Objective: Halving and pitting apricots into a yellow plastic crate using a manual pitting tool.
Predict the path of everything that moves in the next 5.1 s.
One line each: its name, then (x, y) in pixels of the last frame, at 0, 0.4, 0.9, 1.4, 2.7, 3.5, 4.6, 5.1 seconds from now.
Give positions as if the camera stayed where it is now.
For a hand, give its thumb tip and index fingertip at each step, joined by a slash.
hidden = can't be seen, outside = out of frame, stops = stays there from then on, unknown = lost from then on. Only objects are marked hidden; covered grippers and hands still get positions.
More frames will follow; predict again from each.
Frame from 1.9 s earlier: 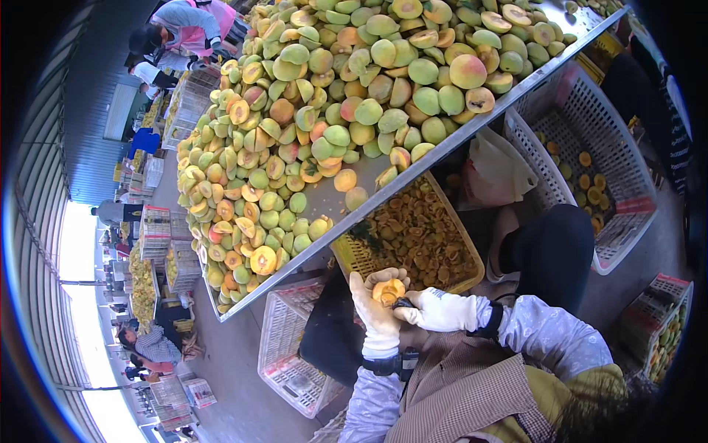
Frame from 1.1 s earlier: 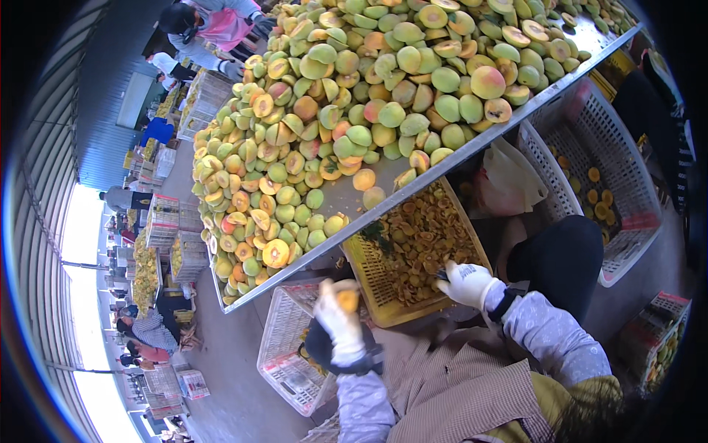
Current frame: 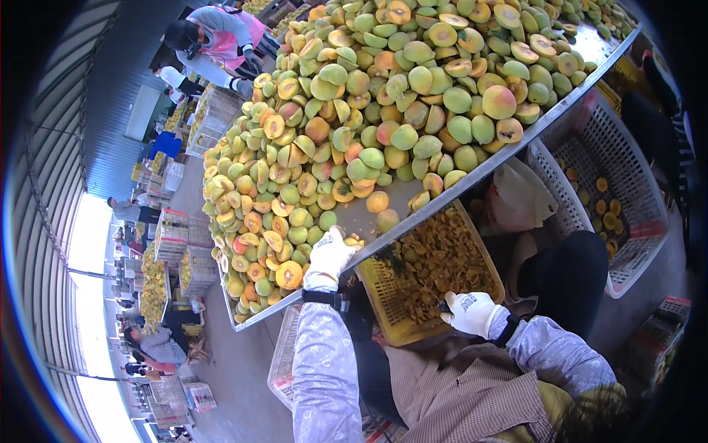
black-handled metal pitting tool: (445, 307) (441, 304) (425, 282) (419, 303) (427, 290) (464, 306) hidden hidden
yellow apricot half: (351, 240) (348, 235) (349, 260) (407, 294) (418, 302) hidden hidden hidden
left hand: (358, 247)/(343, 237) (363, 240)/(347, 227) (334, 268)/(341, 237) (377, 275)/(400, 281) (415, 300)/(416, 288) (439, 332)/(428, 311) (465, 295)/(462, 286) (342, 376)/(327, 372)
right hand: (444, 315)/(454, 305) (443, 311)/(452, 300) (426, 295)/(434, 285) (418, 316)/(430, 303) (447, 298)/(448, 291) (472, 315)/(471, 304) (491, 272)/(489, 265) (488, 290)/(483, 265)

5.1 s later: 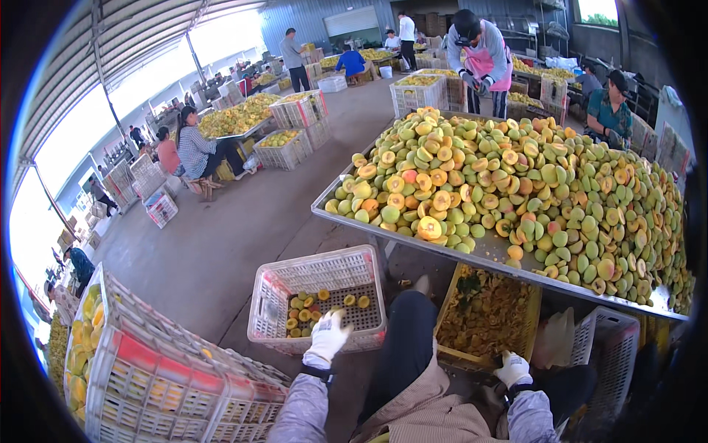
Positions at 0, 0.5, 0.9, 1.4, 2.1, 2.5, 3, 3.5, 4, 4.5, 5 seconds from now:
black-handled metal pitting tool: hidden hidden hidden hidden hidden hidden hidden (499, 342) (539, 337) (531, 337) (502, 334)
white plastic crate with red trim: (317, 301) (323, 312) (311, 295) (317, 290) (314, 291) (318, 289) (323, 291) (326, 283) stops
yellow plastic crate of pits: (488, 316) (488, 316) (488, 316) (488, 316) (488, 316) (488, 316) (488, 316) (488, 316) (488, 316) (483, 324) (456, 320)
left hand: (355, 326)/(345, 312) (353, 353)/(342, 350) (339, 292)/(334, 296) (365, 275)/(357, 281) (340, 323)/(335, 318) (329, 340)/(318, 317) (323, 349)/(309, 322) (413, 268)/(414, 264) (407, 355)/(401, 357) (438, 320)/(434, 313) (410, 308)/(406, 304)
right hand: (494, 373)/(505, 356) (500, 374)/(512, 360) (501, 377)/(514, 363) (500, 381)/(512, 366) (500, 372)/(508, 361) (492, 369)/(499, 360) (489, 364)/(490, 360) (493, 349)/(502, 344) (532, 339)/(542, 338) (523, 343)/(533, 340) (496, 338)/(503, 338)

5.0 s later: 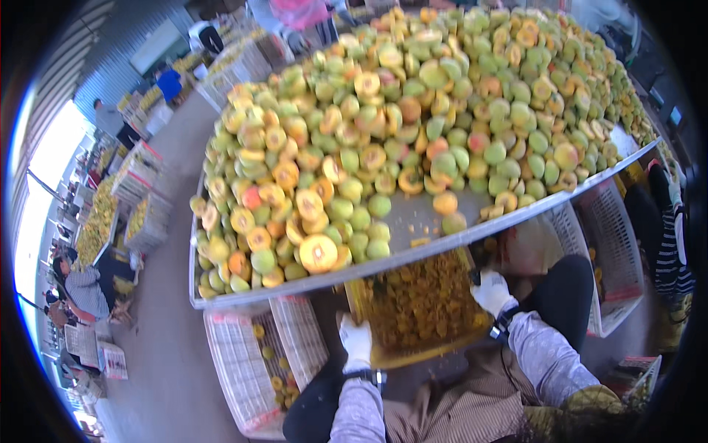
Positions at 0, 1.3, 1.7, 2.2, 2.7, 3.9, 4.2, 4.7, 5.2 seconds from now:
black-handled metal pitting tool: (475, 277) (534, 254) (510, 259) (485, 254) (505, 219) (569, 240) (610, 283) (499, 280) (457, 290)
yellow-orange apricot half: (310, 204) (310, 204) (310, 204) (310, 204) (310, 204) (310, 204) (310, 204) (310, 204) (343, 240)
left hand: (361, 319)/(354, 317) outside (345, 400)/(342, 400) (338, 291)/(333, 290) (350, 244)/(344, 244) (333, 341)/(321, 337) (323, 367)/(310, 361) (246, 376)/(238, 364) (303, 219)/(297, 192)
right hand: (472, 286)/(479, 279) (521, 272)/(521, 261) (503, 278)/(504, 262) (477, 272)/(482, 256) (501, 249)/(475, 236) (576, 221)/(540, 204) (631, 268)/(591, 238) (488, 288)/(466, 286) (447, 297)/(441, 302)

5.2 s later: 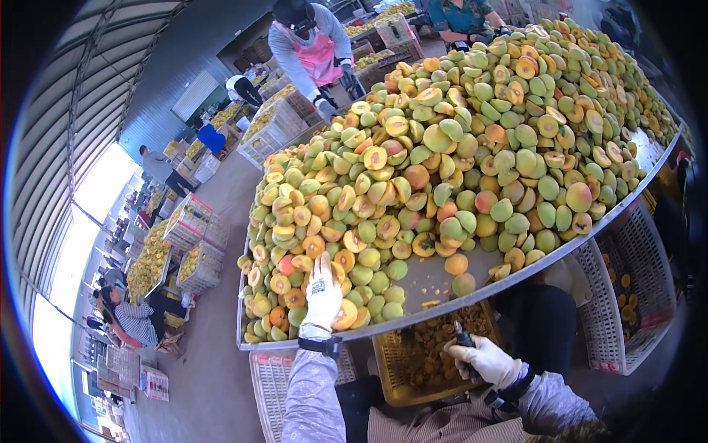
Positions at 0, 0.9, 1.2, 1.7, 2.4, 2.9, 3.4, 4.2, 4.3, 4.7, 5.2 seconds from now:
black-handled metal pitting tool: (465, 343) (455, 349) (445, 374) (441, 375) (446, 378) (444, 363) (433, 373) (461, 349) (455, 353) (447, 359) (449, 342)
yellow-orange apricot half: (361, 302) (417, 355) (428, 367) (427, 367) (427, 368) (428, 369) (424, 370) (287, 368) hidden hidden hidden
orange apricot half: (344, 260) (344, 260) (344, 260) (344, 260) (344, 260) (344, 260) (344, 260) (344, 260) (344, 260) (360, 285) (383, 320)
left hand: (334, 281)/(328, 259) (409, 351)/(418, 341) (410, 354)/(429, 350) (408, 350)/(430, 353) (417, 348)/(426, 354) (428, 372)/(433, 362) (417, 362)/(431, 357) (297, 359)/(290, 356) (288, 357)/(271, 351) (346, 266)/(338, 245) (375, 308)/(384, 296)
right hand: (453, 350)/(450, 354) (452, 363)/(451, 358) (442, 382)/(451, 369) (436, 384)/(445, 372) (446, 363)/(444, 390) (453, 369)/(456, 359) (430, 387)/(434, 367) (450, 360)/(453, 356) (447, 363)/(450, 359) (439, 369)/(450, 360) (443, 354)/(449, 345)

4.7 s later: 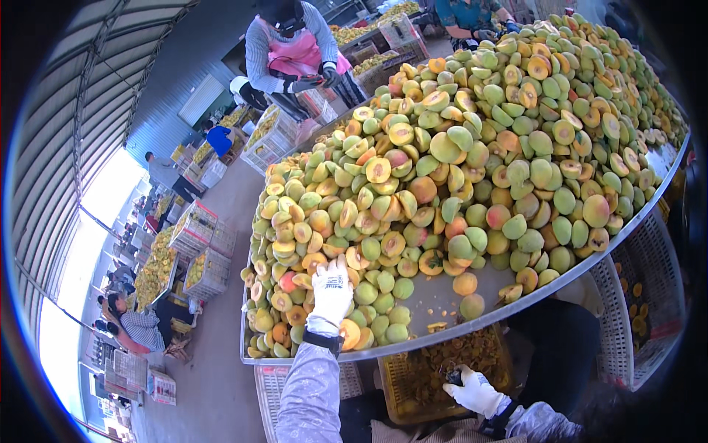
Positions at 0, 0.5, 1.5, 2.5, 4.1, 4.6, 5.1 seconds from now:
black-handled metal pitting tool: (454, 377) (456, 362) (438, 396) (445, 401) (443, 382) (464, 366) (456, 370)
orange apricot half: (364, 305) (387, 342) (427, 390) (428, 386) (428, 384) (398, 390) hidden
left hand: (350, 281)/(342, 260) (379, 331)/(389, 316) (418, 362)/(435, 377) (413, 360)/(424, 376) (430, 383)/(427, 374) (391, 389)/(383, 373) (378, 336)/(371, 322)
right hand: (445, 387)/(456, 377) (449, 376)/(455, 365) (433, 403)/(433, 400) (445, 387)/(443, 413) (452, 390)/(451, 378) (462, 374)/(469, 360) (454, 380)/(461, 368)

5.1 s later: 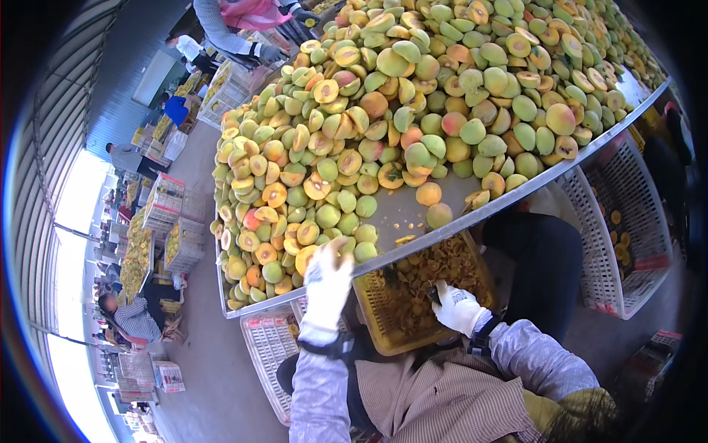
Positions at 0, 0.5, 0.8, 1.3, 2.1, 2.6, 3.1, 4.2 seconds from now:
black-handled metal pitting tool: (435, 293) (427, 287) (405, 313) (410, 322) (415, 325) (411, 332) (433, 300) (430, 307)
small yellow-green apricot half: hidden (351, 250) (386, 306) (391, 319) (400, 319) (399, 324) (398, 319) hidden
left hand: (346, 261)/(337, 247) (347, 256)/(346, 238) (369, 296)/(379, 275) (380, 304)/(388, 285) (371, 298)/(401, 302) (378, 306)/(399, 319) (388, 303)/(403, 298) (368, 235)/(356, 226)
right hand: (434, 303)/(440, 291) (424, 298)/(424, 286) (405, 325)/(412, 309) (408, 331)/(418, 320) (410, 332)/(415, 331) (409, 337)/(417, 353) (431, 311)/(438, 299) (430, 315)/(437, 304)

